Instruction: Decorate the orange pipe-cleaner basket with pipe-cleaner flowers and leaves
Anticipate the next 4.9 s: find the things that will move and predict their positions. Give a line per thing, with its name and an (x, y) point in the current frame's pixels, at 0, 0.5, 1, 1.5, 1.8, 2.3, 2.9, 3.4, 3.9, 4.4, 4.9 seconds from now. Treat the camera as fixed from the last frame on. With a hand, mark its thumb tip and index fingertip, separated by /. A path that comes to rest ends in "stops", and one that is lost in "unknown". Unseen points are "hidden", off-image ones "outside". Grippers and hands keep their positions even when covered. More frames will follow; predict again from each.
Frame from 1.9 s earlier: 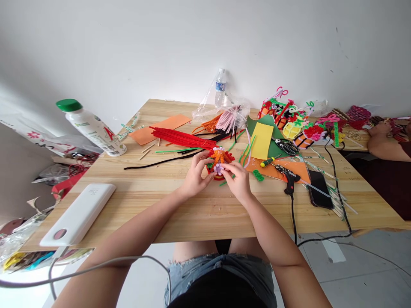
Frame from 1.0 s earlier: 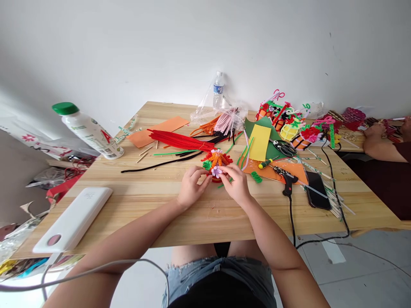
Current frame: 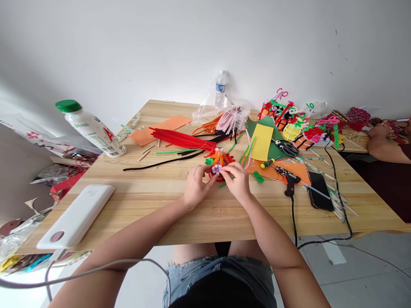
lilac pipe-cleaner flower: (216, 169) (217, 168) (217, 168) (217, 167) (217, 167) (217, 169) (216, 169) (206, 164) stops
left hand: (217, 174)/(212, 168) (217, 173)/(214, 166) (217, 173)/(213, 167) (216, 172)/(213, 167) (216, 173)/(213, 167) (217, 174)/(213, 166) (215, 180)/(214, 179) (207, 174)/(207, 171) (191, 160)/(194, 175) (192, 168)/(197, 163) (206, 175)/(205, 162)
right hand: (222, 169)/(219, 171) (223, 169)/(222, 167) (222, 168)/(222, 163) (222, 168)/(221, 163) (222, 168)/(221, 163) (225, 169)/(222, 164) (234, 167)/(233, 166) (237, 168)/(236, 167) (267, 167)/(267, 166) (283, 176)/(288, 178) (288, 188)/(297, 192)

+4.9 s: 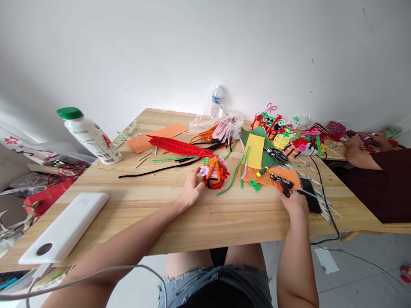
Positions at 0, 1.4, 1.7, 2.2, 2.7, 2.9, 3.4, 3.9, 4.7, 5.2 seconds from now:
black hot glue gun: (283, 183) (235, 190) (235, 188) (234, 188) (233, 189) (234, 189) (233, 189) (234, 189) (233, 188) (237, 192)
left hand: (203, 182)/(202, 168) (211, 185)/(203, 170) stops
right hand: (280, 193)/(288, 196) (236, 202)/(229, 198) (235, 201)/(231, 195) (234, 201)/(232, 190) (234, 202)/(231, 194) (234, 202)/(229, 200) (234, 201)/(233, 193) (233, 200)/(230, 196) (232, 201)/(231, 192) (237, 203)/(232, 202)

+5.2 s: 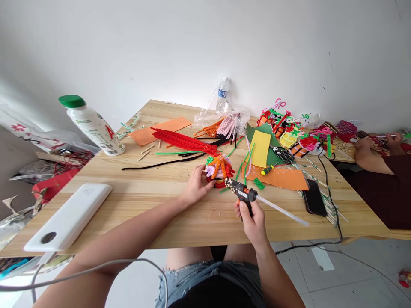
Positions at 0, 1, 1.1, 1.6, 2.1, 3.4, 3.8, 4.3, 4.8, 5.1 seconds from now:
black hot glue gun: (243, 192) (287, 176) (283, 176) (284, 180) (284, 180) (284, 180) (284, 180) (281, 180) (283, 180) (291, 178)
right hand: (241, 202)/(236, 201) (273, 179)/(274, 182) (275, 177)/(275, 183) (256, 177)/(256, 179) (227, 182)/(228, 180) (226, 174)/(225, 176) (226, 178)/(228, 175) (279, 189)/(284, 190) (284, 189)/(283, 192) (279, 193)/(279, 183)

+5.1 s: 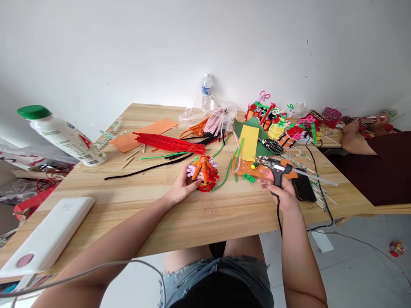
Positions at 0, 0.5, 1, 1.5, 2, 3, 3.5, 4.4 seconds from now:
black hot glue gun: (276, 168) (235, 180) (236, 181) (235, 180) (237, 179) (255, 177) (266, 175) (280, 171)
right hand: (267, 184)/(267, 174) (236, 190)/(230, 190) (234, 191)/(229, 185) (233, 191)/(230, 190) (236, 190)/(232, 191) (254, 184)/(247, 183) unknown

